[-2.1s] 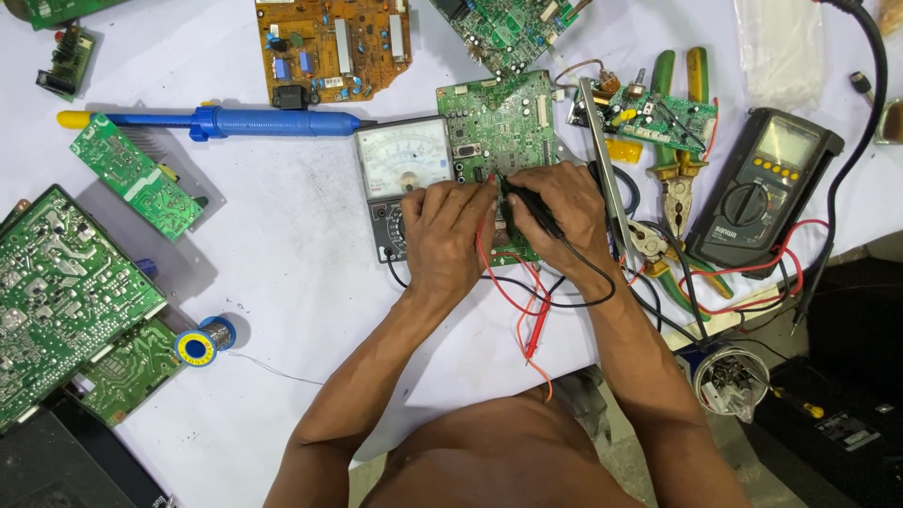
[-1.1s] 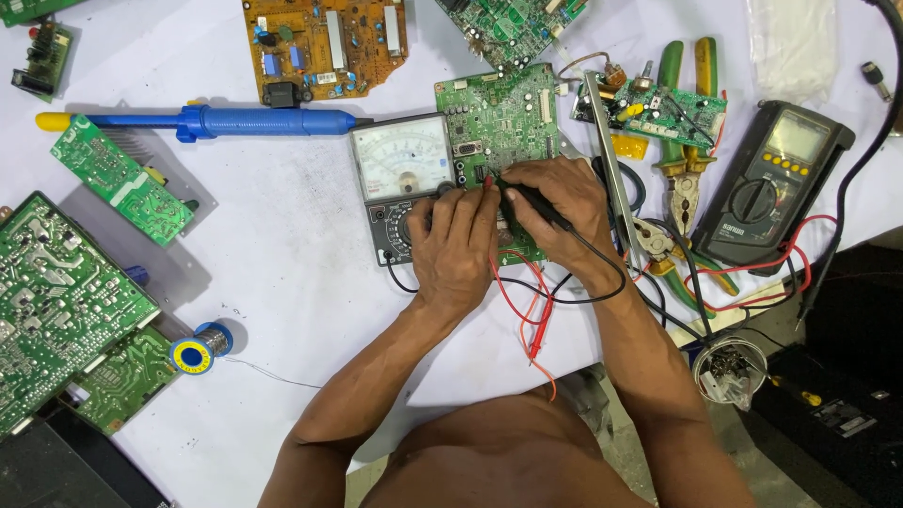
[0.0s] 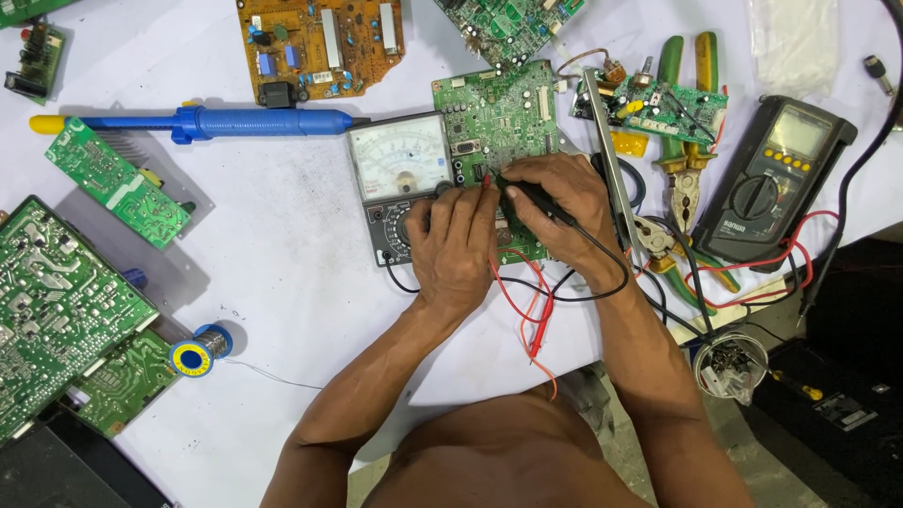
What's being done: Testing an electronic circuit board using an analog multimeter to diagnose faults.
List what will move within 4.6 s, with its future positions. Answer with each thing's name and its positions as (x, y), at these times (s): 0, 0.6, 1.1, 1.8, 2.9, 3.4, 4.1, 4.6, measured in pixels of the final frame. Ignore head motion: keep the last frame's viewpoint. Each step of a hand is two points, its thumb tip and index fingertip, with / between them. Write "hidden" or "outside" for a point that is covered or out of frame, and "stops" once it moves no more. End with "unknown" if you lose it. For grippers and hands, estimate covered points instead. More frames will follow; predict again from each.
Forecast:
left hand: (488, 210)/(494, 186) (489, 204)/(497, 179) (488, 205)/(498, 181) (489, 205)/(497, 179) (490, 202)/(497, 176) (489, 202)/(497, 177) (494, 202)/(497, 176) (488, 195)/(495, 166)
right hand: (508, 186)/(503, 175) (512, 184)/(506, 170) (512, 183)/(508, 168) (515, 177)/(509, 163) (511, 182)/(502, 167) (510, 186)/(502, 171) (516, 183)/(509, 164) (512, 174)/(505, 157)

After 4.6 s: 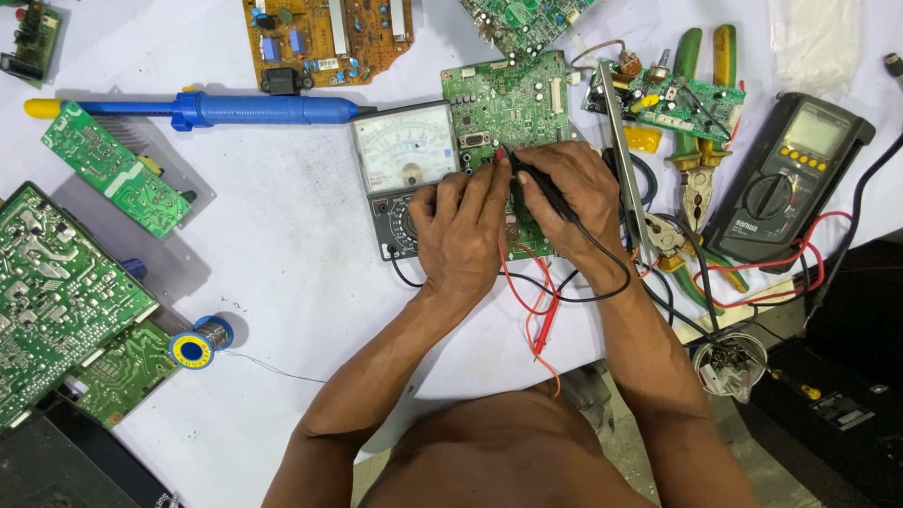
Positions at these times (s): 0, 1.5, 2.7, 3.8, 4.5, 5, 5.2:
red multimeter test probe: (498, 157) (505, 167) (510, 168) (514, 168) stops
black multimeter test probe: (550, 192) (560, 202) (563, 204) stops
left hand: (497, 190)/(506, 160) (500, 201)/(512, 174) (504, 201)/(514, 175) (504, 203)/(518, 175) stops
right hand: (523, 169)/(516, 150) (533, 180)/(527, 171) (537, 180)/(536, 170) stops

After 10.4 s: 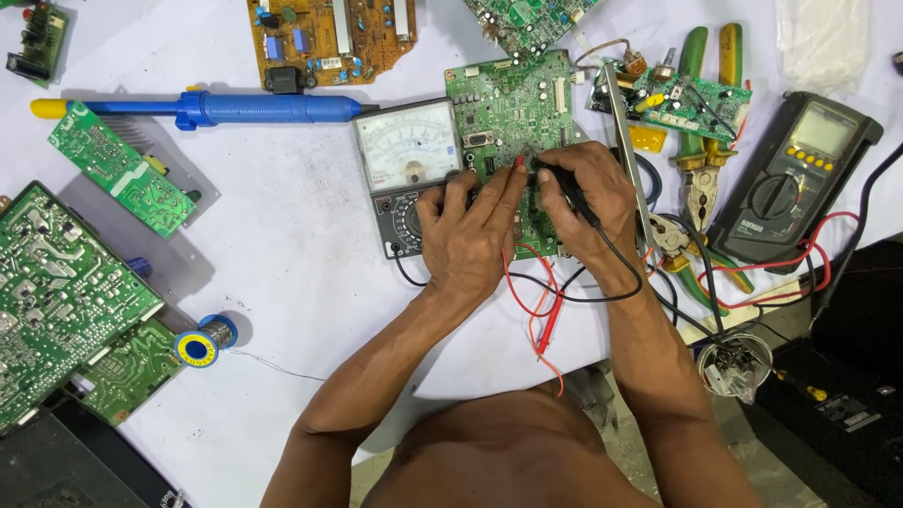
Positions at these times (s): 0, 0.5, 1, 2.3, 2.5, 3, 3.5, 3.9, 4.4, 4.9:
red multimeter test probe: (519, 162) (519, 161) (518, 162) (519, 160) (520, 161) (517, 162) (518, 161) (518, 162) (517, 163) (525, 182)
left hand: (504, 200)/(523, 168) (505, 198)/(521, 166) (506, 199)/(522, 166) (505, 196)/(522, 164) (506, 197)/(522, 165) (504, 196)/(519, 167) (503, 197)/(521, 167) (506, 196)/(521, 167) (507, 197)/(520, 168) (523, 209)/(533, 190)

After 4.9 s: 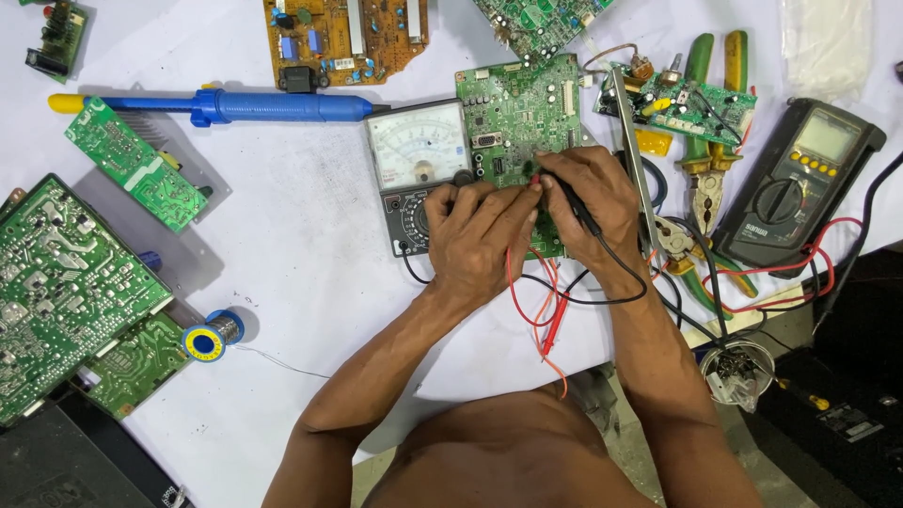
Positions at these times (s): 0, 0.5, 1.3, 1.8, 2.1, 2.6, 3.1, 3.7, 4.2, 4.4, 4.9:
red multimeter test probe: (533, 182) (507, 207) (516, 173) stops
left hand: (532, 209)/(542, 189) (515, 201)/(519, 178) (517, 197)/(523, 172) stops
right hand: (549, 175)/(539, 158) (553, 173)/(557, 151) (535, 178)/(540, 166) stops

